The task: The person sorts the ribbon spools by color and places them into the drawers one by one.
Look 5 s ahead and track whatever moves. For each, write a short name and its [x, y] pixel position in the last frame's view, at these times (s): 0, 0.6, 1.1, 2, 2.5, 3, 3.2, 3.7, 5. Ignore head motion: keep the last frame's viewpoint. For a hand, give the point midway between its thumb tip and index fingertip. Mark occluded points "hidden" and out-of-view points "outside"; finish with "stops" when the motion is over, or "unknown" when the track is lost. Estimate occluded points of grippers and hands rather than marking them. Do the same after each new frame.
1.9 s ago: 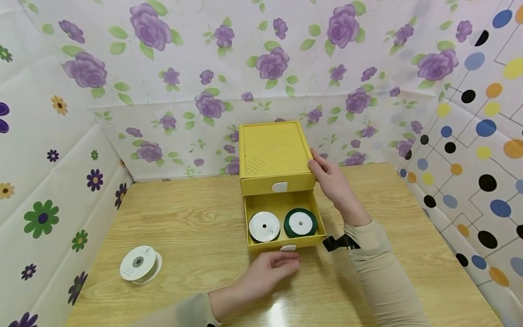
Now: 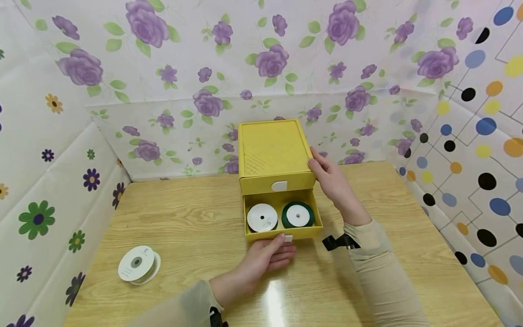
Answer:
yellow drawer with white tab: [284, 233] [282, 224] [280, 214] [279, 199] stops
yellow drawer with white tab: hidden hidden hidden [288, 213] [288, 213] [288, 213] [288, 213] [280, 212] [281, 226]
left hand: [284, 236] [283, 226] [281, 216] [279, 201] [278, 201] [276, 216] [275, 215] [276, 214] [280, 233]

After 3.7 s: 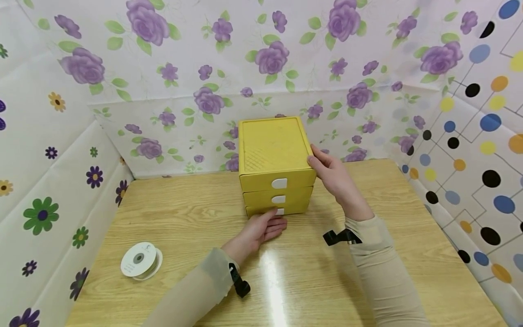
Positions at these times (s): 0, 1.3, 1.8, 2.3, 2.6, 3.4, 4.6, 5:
yellow drawer with white tab: [278, 209] [280, 223] [282, 231] [283, 237] stops
left hand: [277, 211] [281, 230] [283, 242] [285, 254] [285, 255] [262, 256] [156, 249] [153, 254]

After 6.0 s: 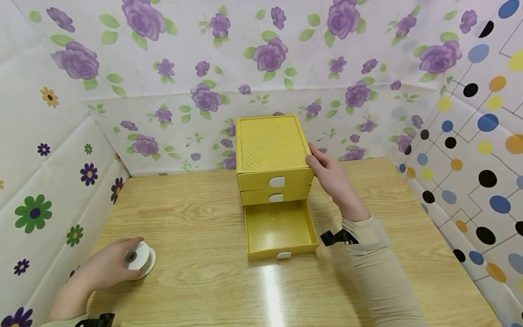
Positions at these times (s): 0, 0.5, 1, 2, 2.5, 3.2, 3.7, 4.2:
white ribbon spool: [136, 258] [162, 251] [205, 239] [276, 228] stops
left hand: [146, 252] [171, 246] [211, 234] [279, 224] [281, 226] [281, 227] [286, 223] [288, 271]

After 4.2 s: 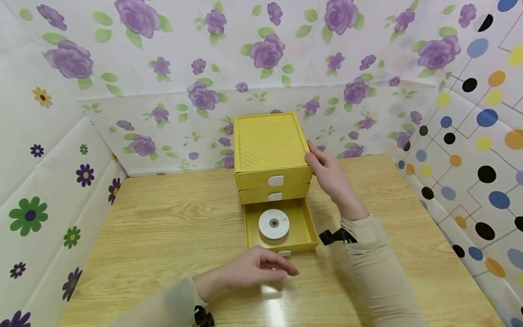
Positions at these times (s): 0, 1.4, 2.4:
yellow drawer with white tab: [280, 236] [280, 235] [275, 217]
white ribbon spool: [274, 224] [273, 223] [269, 203]
left hand: [287, 270] [281, 250] [277, 222]

